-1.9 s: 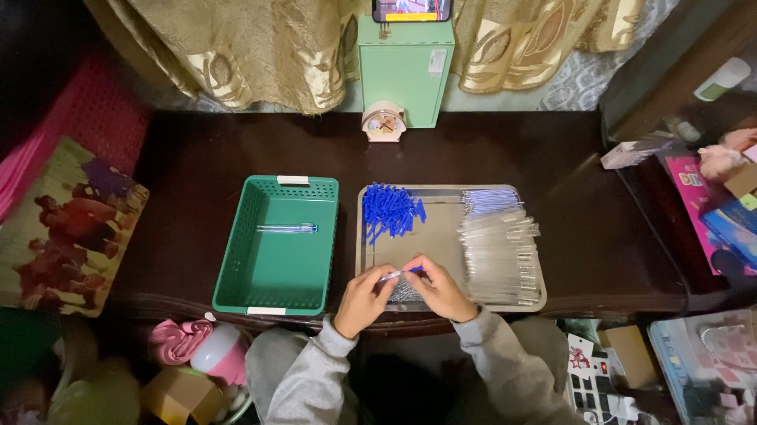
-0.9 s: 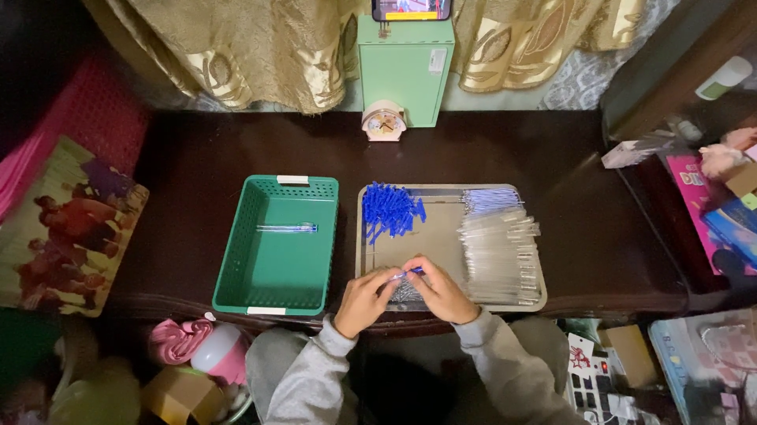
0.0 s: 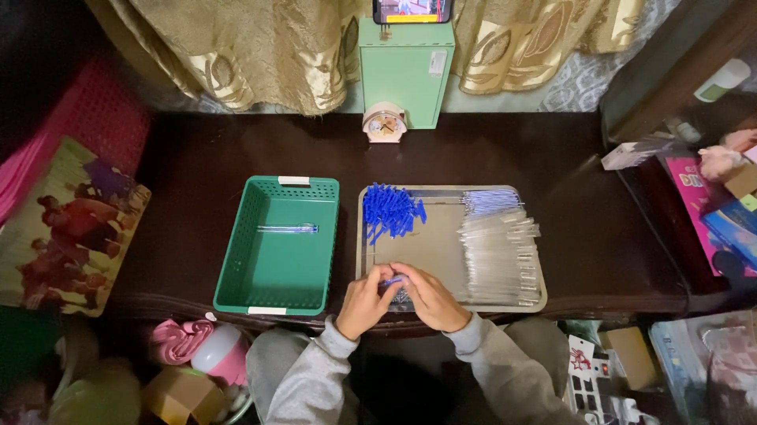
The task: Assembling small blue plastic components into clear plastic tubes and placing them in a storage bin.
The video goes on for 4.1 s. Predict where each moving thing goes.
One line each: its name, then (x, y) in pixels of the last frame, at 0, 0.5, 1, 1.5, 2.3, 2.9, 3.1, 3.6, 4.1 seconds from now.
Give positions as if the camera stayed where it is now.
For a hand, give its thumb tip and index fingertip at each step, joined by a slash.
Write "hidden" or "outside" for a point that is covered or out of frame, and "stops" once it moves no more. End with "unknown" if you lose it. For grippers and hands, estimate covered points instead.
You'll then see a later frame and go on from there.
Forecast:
clear pen barrel with refill: (388, 282) (380, 265) (279, 226) (293, 233) stops
blue pen clicker: (399, 279) (413, 266) (304, 225) (312, 231) stops
left hand: (401, 286)/(390, 276) (380, 272)/(390, 261) (271, 229)/(278, 229) (289, 231)/(291, 235) stops
right hand: (405, 280)/(392, 262) (417, 275)/(409, 251) (422, 274)/(412, 253) (418, 274)/(411, 259) (416, 276)/(410, 265) stops

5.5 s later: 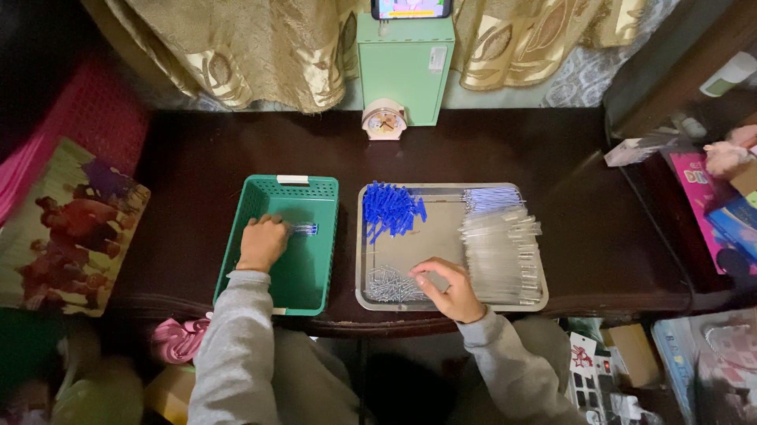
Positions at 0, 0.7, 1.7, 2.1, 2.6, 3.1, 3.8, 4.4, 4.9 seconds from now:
left hand: (286, 231)/(285, 233) (302, 233)/(306, 238) (296, 233)/(302, 230) (294, 233)/(296, 234) (293, 231)/(290, 236) (291, 211)/(289, 200) (491, 243)/(484, 234) (489, 248)/(481, 247) (486, 251)/(480, 252)
right hand: (415, 276)/(411, 273) (430, 265)/(423, 263) (430, 266)/(424, 264) (431, 266)/(425, 264) (431, 266)/(425, 264) (442, 257)/(436, 255) (492, 244)/(483, 239) stops

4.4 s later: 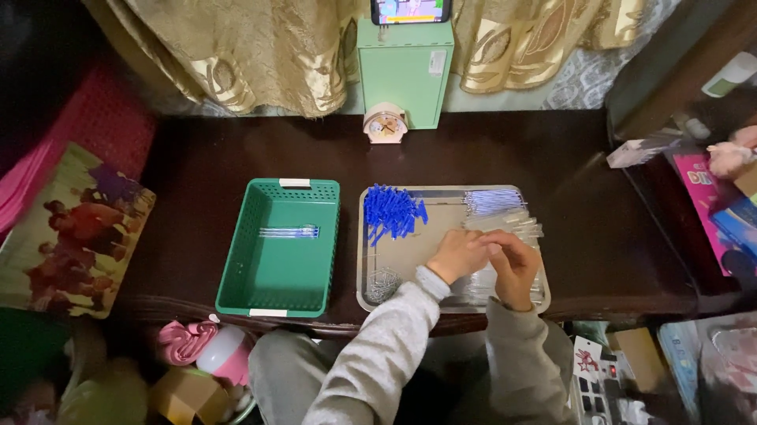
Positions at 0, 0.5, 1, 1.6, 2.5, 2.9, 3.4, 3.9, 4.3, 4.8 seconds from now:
clear pen barrel: hidden hidden (481, 235) (383, 268) (377, 275) (377, 274) (376, 274) (380, 282) (378, 279) (382, 285)
left hand: (488, 249)/(480, 249) (485, 252)/(479, 254) (479, 248)/(477, 246) (385, 281)/(395, 255) (382, 279)/(382, 271) (380, 278)/(381, 271) (378, 278)/(378, 270) (383, 290)/(383, 279) (384, 281)/(389, 271) (391, 289)/(396, 278)
right hand: (487, 243)/(479, 239) (486, 243)/(477, 241) (489, 245)/(479, 244) (405, 299)/(400, 282) (400, 298)/(401, 289) (402, 294)/(400, 290) (402, 293)/(403, 288) (404, 286)/(401, 281) (405, 277)/(410, 270) (406, 277)/(407, 269)

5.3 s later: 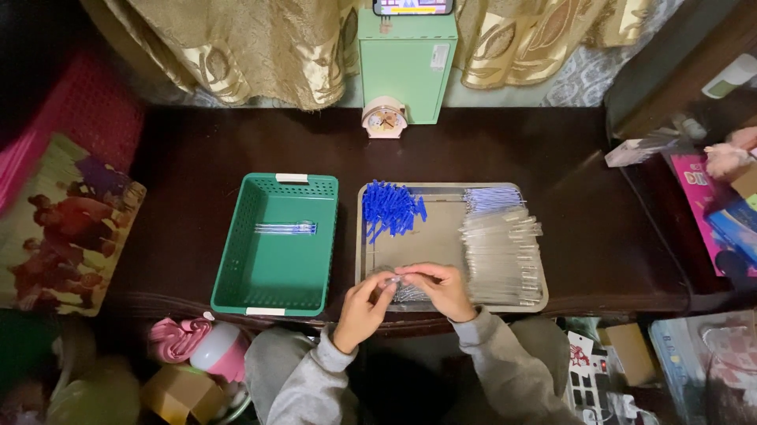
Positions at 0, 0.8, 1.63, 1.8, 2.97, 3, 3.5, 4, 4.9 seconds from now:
thin ink refill: hidden hidden hidden hidden (486, 190) (483, 195) (412, 271) stops
right hand: (406, 277)/(404, 271) (398, 282)/(395, 272) (478, 198)/(476, 196) (481, 201)/(484, 203) (471, 199)/(472, 194) (465, 204)/(466, 198) (409, 276)/(404, 271) (409, 283)/(403, 282) (412, 284)/(401, 262)

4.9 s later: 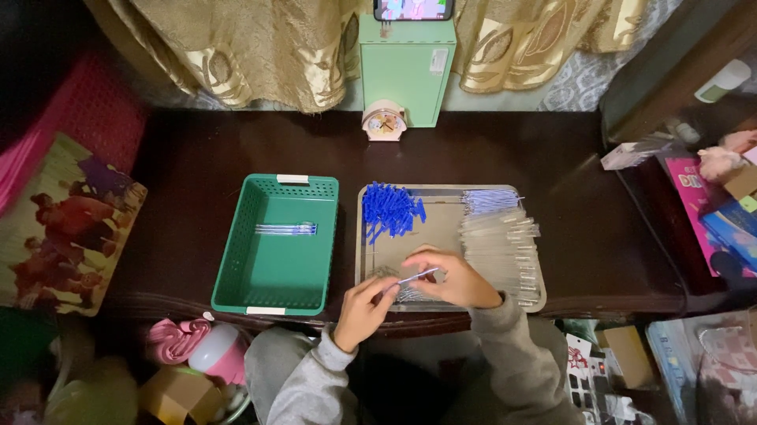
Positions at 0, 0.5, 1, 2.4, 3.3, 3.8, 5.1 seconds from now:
thin ink refill: (414, 277) (385, 284) (382, 284) (382, 282) (389, 295) (392, 292) (394, 291)
blue pen clicker: hidden (422, 212) (420, 210) (422, 231) (410, 289) (413, 286) (405, 288)
right hand: (413, 284)/(402, 263) (427, 250)/(420, 233) (425, 210)/(422, 205) (425, 238)/(423, 219) (422, 290)/(418, 284) (421, 289)/(417, 280) (409, 293)/(402, 279)

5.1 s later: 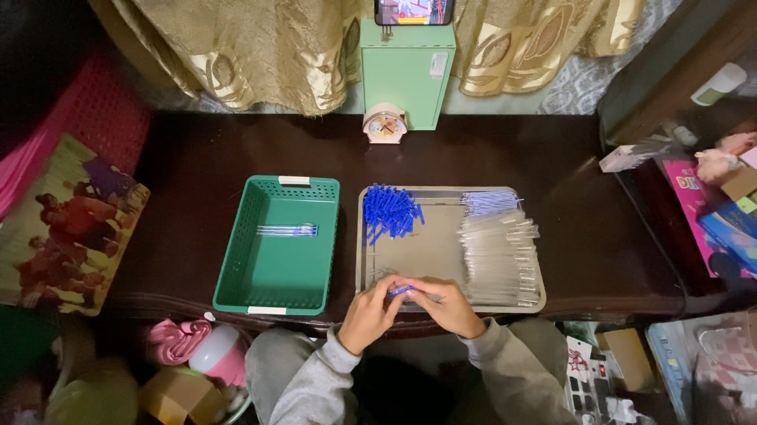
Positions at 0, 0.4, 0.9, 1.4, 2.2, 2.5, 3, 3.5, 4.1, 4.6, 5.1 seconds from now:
clear pen barrel: (393, 293) (390, 279) (282, 229) (293, 234) (292, 237) (293, 238) (293, 238) (293, 238) (291, 238) (261, 238) hidden
thin ink refill: (394, 292) (395, 279) (284, 229) (294, 234) (293, 237) (294, 238) (294, 238) (294, 238) (292, 238) hidden hidden
blue pen clicker: (405, 288) (420, 279) (304, 224) (310, 235) stops
left hand: (404, 296)/(400, 280) (389, 285)/(393, 275) (274, 230)/(280, 231) (283, 234)/(288, 234) (282, 234)/(287, 235) (284, 234)/(287, 235) (285, 236)/(284, 238) (287, 237)/(283, 238) (282, 234)/(284, 235) (298, 244)/(306, 245) (300, 246)/(308, 238)
right hand: (408, 294)/(401, 279) (424, 287)/(419, 270) (425, 288)/(424, 272) (424, 291)/(428, 277) (426, 289)/(431, 276) (428, 289)/(432, 277) stops

